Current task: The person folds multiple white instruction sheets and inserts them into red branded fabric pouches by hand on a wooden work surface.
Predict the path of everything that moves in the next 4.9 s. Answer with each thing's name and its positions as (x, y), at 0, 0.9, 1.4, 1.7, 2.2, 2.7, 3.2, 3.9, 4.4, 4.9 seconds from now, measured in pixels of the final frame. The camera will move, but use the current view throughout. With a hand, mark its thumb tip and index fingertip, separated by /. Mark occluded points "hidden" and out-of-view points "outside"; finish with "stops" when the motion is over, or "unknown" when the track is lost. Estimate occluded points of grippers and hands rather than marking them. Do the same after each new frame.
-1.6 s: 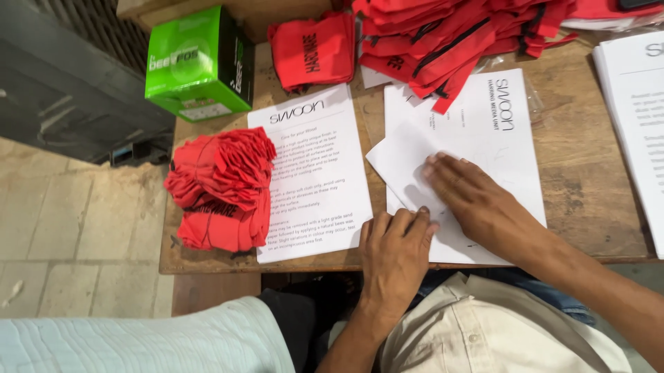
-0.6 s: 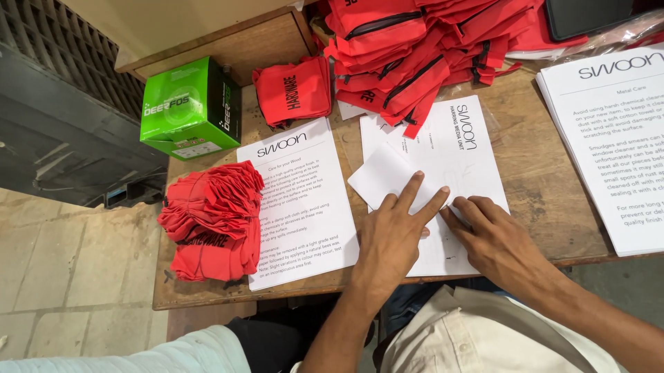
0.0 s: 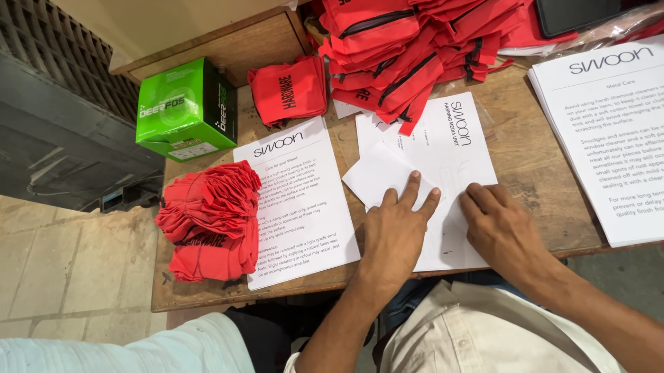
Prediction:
folded white paper packet: (388, 184) (384, 195) (378, 192) (383, 196) (369, 212) (337, 213) (337, 211) (342, 209) (343, 219) (419, 285)
red HARDWARE zip pouch: (288, 91) (288, 91) (288, 91) (288, 91) (288, 91) (288, 91) (276, 89) (282, 91) (282, 97) (340, 180)
left hand: (421, 226)/(436, 190) (423, 245)/(420, 215) (416, 242)/(417, 215) (417, 247)/(418, 222) (351, 240)/(340, 214) (338, 236)/(301, 221) (337, 236)/(313, 216) (341, 235)/(317, 215) (343, 239)/(321, 219) (378, 290)/(384, 274)
right hand: (478, 223)/(464, 196) (419, 179)/(400, 153) (454, 214)/(423, 183) (446, 198)/(434, 176) (401, 203)/(409, 224) (299, 121)/(289, 108) (268, 115)/(270, 110) (283, 111)/(283, 108) (241, 42)/(243, 34) (390, 136)/(356, 149)

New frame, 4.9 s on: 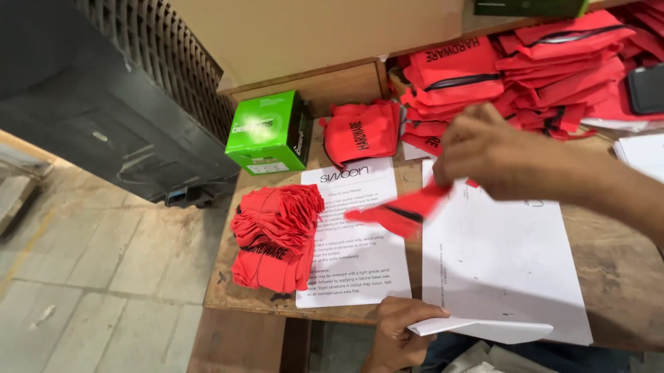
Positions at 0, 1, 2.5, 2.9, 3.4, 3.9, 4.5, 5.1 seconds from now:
folded white paper packet: (480, 329) (611, 251) (605, 214) (630, 284) (645, 290) (580, 294) (574, 297) (568, 297)
red HARDWARE zip pouch: (405, 210) (468, 215) (472, 241) (468, 247) (467, 255) (473, 255) (464, 259) (460, 250)
left hand: (434, 326)/(444, 311) (519, 257)/(508, 251) (510, 289)/(500, 268) (509, 274)/(501, 272) (516, 270)/(509, 269) (526, 272)/(525, 252) (520, 256)/(511, 257) (521, 242)/(513, 244)
right hand: (471, 176)/(436, 182) (614, 293)/(613, 255) (593, 244)/(594, 238) (637, 327)/(649, 292) (632, 328)/(650, 295) (582, 325)/(573, 293) (605, 305)/(642, 262) (580, 271)/(565, 255)

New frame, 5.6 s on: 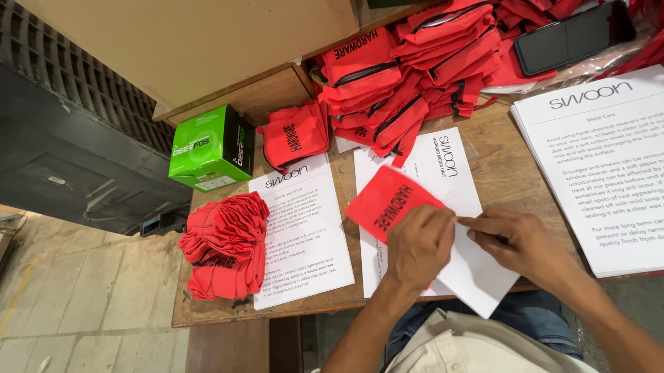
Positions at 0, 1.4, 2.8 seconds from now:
folded white paper packet: (475, 267) (480, 251) hidden
red HARDWARE zip pouch: (399, 216) (429, 206) (373, 78)
left hand: (451, 220)/(451, 214) (451, 253)/(455, 238) (445, 266)/(443, 244)
right hand: (471, 238)/(461, 220) (482, 276)/(477, 261) (405, 91)/(388, 77)

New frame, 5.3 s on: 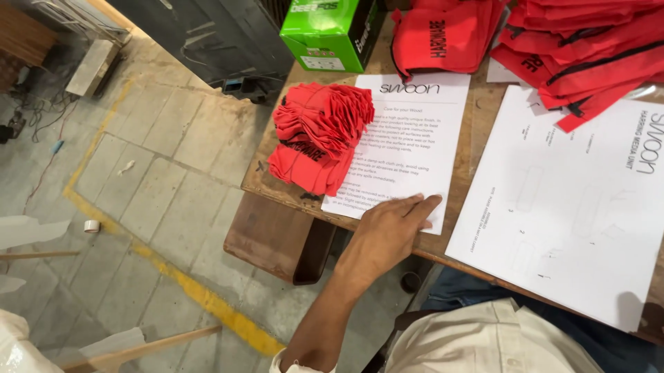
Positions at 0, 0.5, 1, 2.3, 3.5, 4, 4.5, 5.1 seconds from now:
Swoon wood care sheet: (399, 153) (402, 148) (428, 149) (428, 152) (435, 152) (440, 154) (478, 170) (470, 177)
Swoon assembly diagram sheet: (565, 202) (565, 202) (565, 202) (565, 202) (574, 190) outside (586, 178) (565, 186)
left hand: (423, 230)/(435, 196) (421, 214)/(416, 204) (458, 217)/(470, 202) (443, 211)/(435, 185) (450, 210)/(442, 183) (451, 218)/(443, 194) (539, 276)/(536, 277) (503, 263)/(543, 253)

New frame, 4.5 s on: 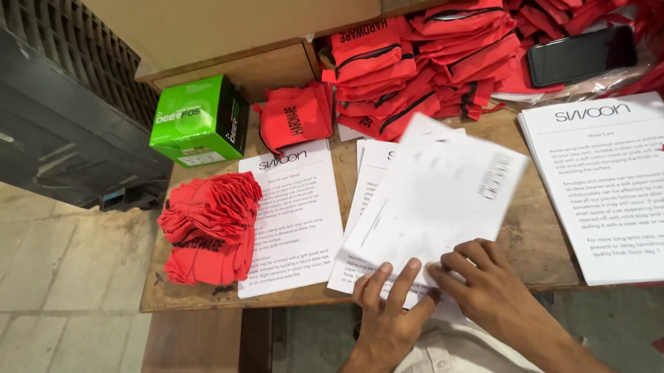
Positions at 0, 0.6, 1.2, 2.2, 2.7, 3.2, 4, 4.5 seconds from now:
Swoon assembly diagram sheet: (436, 205) (431, 214) (430, 209) (395, 212) (400, 210) (401, 209) (456, 202) (476, 212)
Swoon metal care sheet: (604, 186) (604, 186) outside (538, 218) (537, 208) (524, 198) hidden hidden
left hand: (432, 297)/(431, 298) (411, 294)/(432, 274) (413, 294)/(432, 272) (439, 285)/(453, 250) (453, 292)/(455, 248) (454, 285)/(457, 246) (493, 297)/(474, 234) (368, 233)/(322, 188)
right hand: (458, 294)/(433, 266) (592, 292)/(605, 227) (635, 290)/(614, 252) (466, 321)/(458, 304) (562, 281)/(607, 251) (499, 297)/(510, 270) (498, 275)/(490, 264) (549, 230)/(551, 212)

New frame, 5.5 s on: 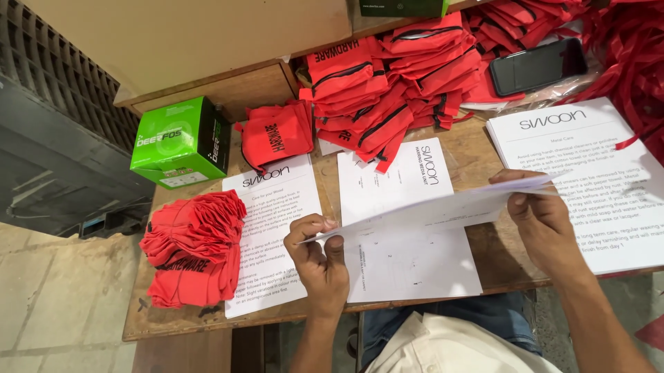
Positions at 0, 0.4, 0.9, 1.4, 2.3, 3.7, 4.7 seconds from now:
Swoon assembly diagram sheet: (431, 212) (436, 206) (444, 209) (414, 222) (412, 227) (434, 217) (421, 247)
left hand: (342, 237)/(321, 229) (329, 240)/(312, 235) (326, 236)/(316, 227) (323, 206)/(319, 191) (336, 207)/(341, 198) (361, 223)/(358, 225) (368, 220)/(374, 196)
right hand: (512, 196)/(502, 183) (512, 193)/(502, 183) (496, 201)/(494, 190) (497, 212)/(505, 187) (479, 243)/(465, 219) (455, 230)/(461, 168) (407, 226)/(412, 187)

